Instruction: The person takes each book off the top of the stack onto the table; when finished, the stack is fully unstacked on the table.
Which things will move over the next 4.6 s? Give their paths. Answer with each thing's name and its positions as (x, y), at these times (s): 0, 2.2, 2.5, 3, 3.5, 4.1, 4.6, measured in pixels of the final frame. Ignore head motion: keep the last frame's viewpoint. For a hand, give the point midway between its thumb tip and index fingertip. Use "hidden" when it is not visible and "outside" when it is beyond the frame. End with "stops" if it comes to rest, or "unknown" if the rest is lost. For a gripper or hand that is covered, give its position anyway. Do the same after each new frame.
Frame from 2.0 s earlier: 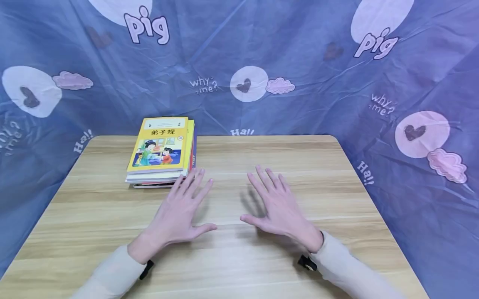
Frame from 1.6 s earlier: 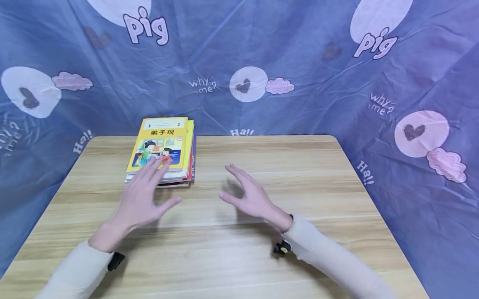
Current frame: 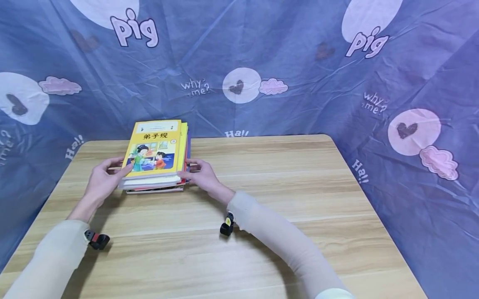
yellow book with woman and child cover: (153, 149) (89, 171) (95, 170) (97, 170) stops
left hand: (129, 161) (59, 180) (63, 181) unknown

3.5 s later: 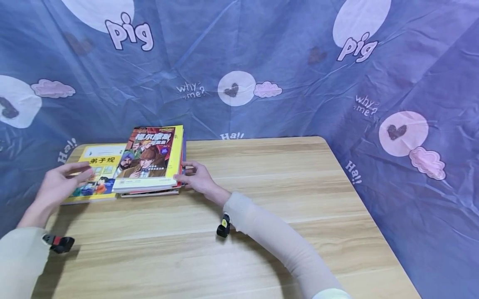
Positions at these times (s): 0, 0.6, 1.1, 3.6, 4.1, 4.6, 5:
dark red Sherlock Holmes book: (146, 154) (146, 154) (146, 155) hidden hidden (80, 258) (80, 258)
left hand: (89, 167) (123, 157) (125, 159) unknown

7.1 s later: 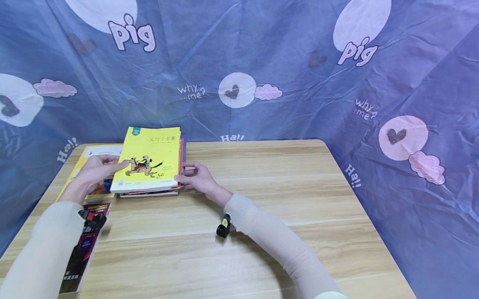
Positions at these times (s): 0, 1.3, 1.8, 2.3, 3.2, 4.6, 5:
yellow book with horse cartoon: (148, 159) (126, 204) (121, 236) (128, 240) (140, 247) stops
left hand: (124, 159) (98, 206) (95, 237) unknown

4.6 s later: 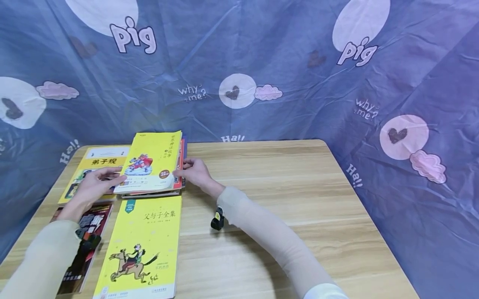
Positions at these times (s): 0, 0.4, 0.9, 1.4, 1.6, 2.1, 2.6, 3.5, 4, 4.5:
yellow fairy tale book: (150, 162) (157, 163) (164, 165) (187, 163) (198, 162) (212, 165) stops
right hand: (179, 168) (181, 168) (190, 169) (213, 165) (224, 164) (238, 168) (234, 170) (226, 164) (194, 168) (181, 170)

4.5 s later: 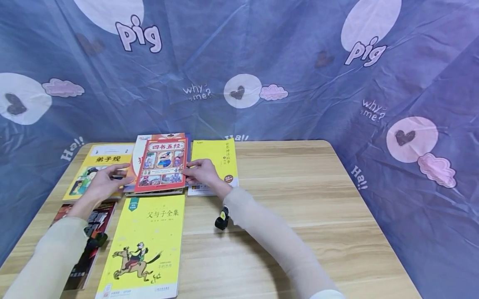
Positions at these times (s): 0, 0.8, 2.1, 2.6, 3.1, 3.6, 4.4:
small red illustrated book: (162, 164) (170, 165) (219, 216) (215, 232) stops
white and orange cat picture book: (139, 156) (139, 156) (139, 156) (139, 156) (139, 156) (139, 156) (166, 158)
left hand: (131, 170) (131, 170) (132, 170) (131, 170) (132, 170) (132, 171) (143, 171)
right hand: (185, 169) (193, 169) (244, 221) (241, 239) (244, 241) (224, 198) (194, 169)

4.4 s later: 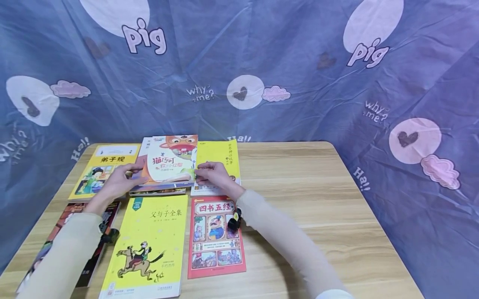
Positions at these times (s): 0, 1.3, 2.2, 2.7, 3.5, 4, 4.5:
white and orange cat picture book: (171, 159) (200, 154) (259, 156) (267, 162) stops
right hand: (198, 170) (228, 163) (287, 166) (294, 169) (291, 172) (270, 165) (224, 168)

